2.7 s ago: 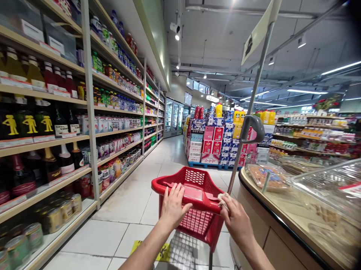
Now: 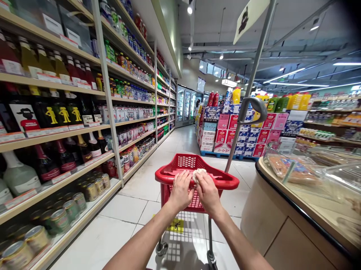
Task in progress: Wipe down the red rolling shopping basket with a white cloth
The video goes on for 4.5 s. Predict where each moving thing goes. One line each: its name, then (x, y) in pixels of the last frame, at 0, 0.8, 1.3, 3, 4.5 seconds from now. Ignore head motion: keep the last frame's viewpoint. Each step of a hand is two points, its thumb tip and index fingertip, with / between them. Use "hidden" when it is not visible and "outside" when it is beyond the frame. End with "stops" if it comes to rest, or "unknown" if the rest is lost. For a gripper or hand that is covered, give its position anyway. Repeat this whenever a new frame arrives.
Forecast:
red rolling shopping basket: (191, 182) (193, 180) (191, 179) (186, 181) (179, 185)
left hand: (192, 191)/(194, 175) (182, 181)/(182, 173) (182, 182)/(183, 174) (196, 181)/(196, 169) unknown

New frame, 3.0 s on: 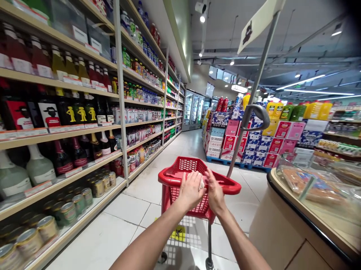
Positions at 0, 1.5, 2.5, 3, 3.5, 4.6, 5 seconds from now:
red rolling shopping basket: (192, 186) (185, 190) (187, 190) (188, 191) (190, 186) (187, 196) (187, 196)
white cloth: (201, 182) hidden (193, 178) (195, 180) (182, 179) (209, 196) (214, 198)
right hand: (209, 181)/(205, 172) (207, 196)/(206, 181) (209, 194)/(206, 183) (210, 197)/(207, 185) (217, 189)/(215, 179) (238, 206)/(232, 193) (244, 207)/(238, 196)

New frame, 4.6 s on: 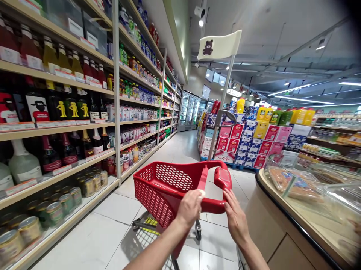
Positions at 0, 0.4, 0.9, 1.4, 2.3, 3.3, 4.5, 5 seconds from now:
red rolling shopping basket: (179, 194) (179, 193) (183, 193) (183, 196) (191, 203) (198, 230) (200, 234) (200, 228)
white cloth: (201, 194) (206, 195) (214, 197) (211, 199) (185, 201) (169, 220) (156, 227) (173, 229)
left hand: (205, 199)/(209, 195) (210, 202)/(213, 195) (207, 208)/(211, 198) (211, 206)/(214, 198) (186, 203)/(188, 201) (167, 220)/(171, 216) (157, 230)/(161, 222) (168, 231)/(172, 224)
right hand: (227, 203)/(223, 191) (233, 204)/(228, 193) (225, 204)/(217, 199) (240, 207)/(230, 205) (221, 211)/(217, 204) (204, 241)/(200, 225) (201, 246)/(197, 231) (201, 246)/(197, 230)

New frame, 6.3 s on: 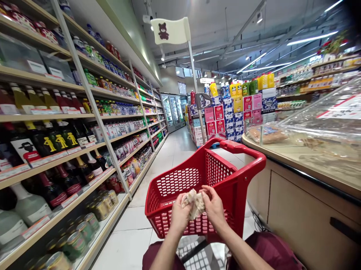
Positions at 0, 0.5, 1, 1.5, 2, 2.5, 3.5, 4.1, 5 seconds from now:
white cloth: (193, 203) (217, 175) (246, 169) (244, 184) (238, 201) (216, 182) (213, 182) (172, 203) (168, 207)
left hand: (195, 201)/(191, 194) (190, 198)/(189, 189) (188, 210)/(185, 193) (188, 209)/(185, 192) (187, 210)/(186, 193) (186, 213)/(185, 194) (174, 219)/(169, 200) (158, 229)/(154, 210) (157, 228)/(153, 210)
right hand: (199, 194)/(197, 189) (221, 185)/(214, 173) (247, 182)/(238, 173) (251, 192)/(242, 184) (251, 197)/(240, 190) (226, 186)/(215, 180) (211, 185)/(206, 180) (175, 206)/(170, 201) (171, 225)/(166, 221)

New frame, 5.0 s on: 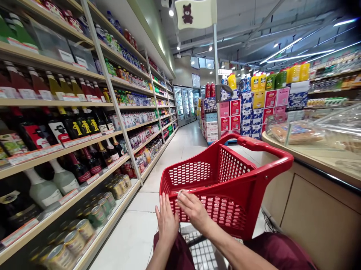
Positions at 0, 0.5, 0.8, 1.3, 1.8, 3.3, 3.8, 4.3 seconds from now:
red rolling shopping basket: (214, 189) (214, 186) (214, 185) (214, 186) (213, 182) (208, 184) stops
white cloth: (182, 194) (211, 203) (217, 194) (233, 197) (255, 176) (232, 170) (239, 164) (235, 165)
left hand: (171, 212)/(167, 195) (188, 213)/(187, 192) (198, 212)/(200, 191) (209, 211)/(214, 190) (213, 205)/(218, 186) (213, 206)/(214, 185) (206, 207)/(207, 186) (204, 208)/(205, 187)
right hand: (185, 211)/(180, 207) (210, 211)/(203, 206) (218, 208)/(211, 200) (237, 201)/(228, 194) (258, 193)/(249, 183) (238, 170)/(233, 166) (237, 171)/(231, 166) (232, 172)/(227, 168)

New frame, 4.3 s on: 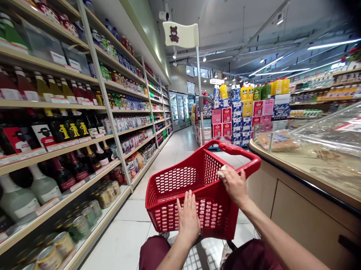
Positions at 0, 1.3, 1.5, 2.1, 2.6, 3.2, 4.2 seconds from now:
white cloth: (223, 173) (166, 200) (154, 204) (202, 183) (223, 171) (213, 181) (214, 211)
left hand: (193, 217)/(194, 195) (151, 227)/(151, 207) (148, 226)/(147, 208) (164, 220)/(163, 200) (183, 215)/(183, 194) (206, 203)/(200, 190) (209, 207)/(207, 201)
right hand: (220, 180)/(215, 175) (167, 205)/(163, 201) (157, 208)/(154, 204) (200, 190)/(193, 185) (232, 175)/(225, 170) (218, 185)/(211, 179) (215, 202)/(213, 191)

